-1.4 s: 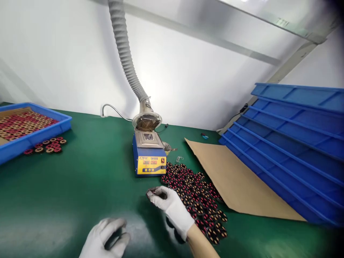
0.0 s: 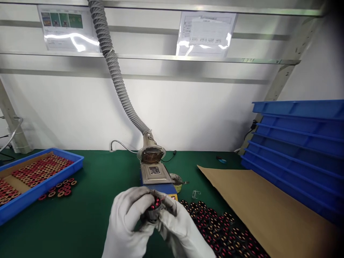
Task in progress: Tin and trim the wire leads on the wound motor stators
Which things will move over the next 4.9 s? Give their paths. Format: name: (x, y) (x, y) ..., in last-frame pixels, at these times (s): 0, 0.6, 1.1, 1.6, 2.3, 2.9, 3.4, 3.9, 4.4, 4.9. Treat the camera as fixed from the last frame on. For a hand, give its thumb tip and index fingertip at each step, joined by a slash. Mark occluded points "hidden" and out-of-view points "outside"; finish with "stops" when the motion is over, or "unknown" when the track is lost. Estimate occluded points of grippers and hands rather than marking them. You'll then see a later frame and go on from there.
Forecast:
wound motor stator with red coils: (154, 209) (152, 205) (149, 210) (147, 208) (147, 213) (152, 212) (150, 216) (151, 215) (148, 220) (151, 215)
left hand: (147, 211)/(152, 198) (146, 214)/(145, 193) (142, 210)/(148, 206) (133, 207)/(139, 205) (143, 210)/(147, 203) (147, 218)/(150, 208) (138, 214)/(144, 213) (137, 211)/(145, 215) (148, 206)/(150, 196) (142, 203)/(138, 198)
right hand: (158, 212)/(151, 193) (163, 205)/(154, 195) (156, 207)/(146, 201) (151, 212)/(146, 197) (152, 211)/(146, 197) (159, 207)/(147, 207) (158, 215)/(148, 199) (156, 216)/(150, 198) (147, 224)/(144, 221) (151, 219)/(155, 217)

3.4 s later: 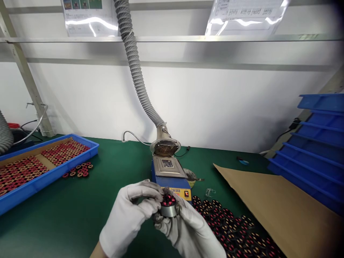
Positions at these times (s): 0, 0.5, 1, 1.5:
left hand: (155, 202)/(162, 202) (154, 199)/(163, 204) (166, 196)/(168, 186) (159, 192)/(156, 187)
right hand: (178, 206)/(166, 190) (174, 207)/(167, 189) (163, 213)/(162, 209) (167, 209)/(174, 207)

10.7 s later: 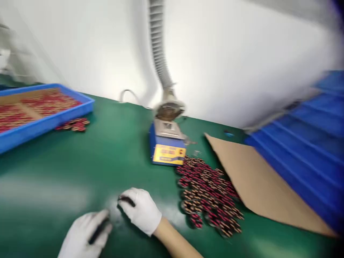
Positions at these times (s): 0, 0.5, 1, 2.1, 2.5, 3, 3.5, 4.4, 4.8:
wound motor stator with red coils: (183, 183) (184, 180) (181, 173) (217, 154) (203, 142) (210, 140) (200, 141) (205, 137) (201, 143)
right hand: (123, 199)/(121, 197) (177, 182)/(181, 177) (175, 171)/(176, 173) (196, 155)/(206, 152) (194, 149)/(192, 135) (203, 146)/(185, 133) (194, 147)/(178, 139) (204, 143)/(185, 139) (197, 145)/(178, 143)

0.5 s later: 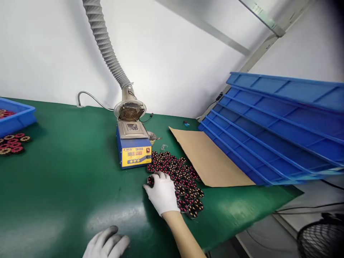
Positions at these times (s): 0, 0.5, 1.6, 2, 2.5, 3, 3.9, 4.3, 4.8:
wound motor stator with red coils: (150, 181) (142, 178) (144, 163) (135, 150) (132, 150) (124, 152) (133, 145) (127, 154) (130, 156)
right hand: (146, 185)/(150, 178) (138, 176)/(140, 178) (138, 162)/(146, 158) (138, 155)/(138, 140) (140, 153)/(127, 140) (133, 155)/(121, 147) (145, 147)/(128, 147) (138, 151)/(122, 152) (143, 157)/(129, 146)

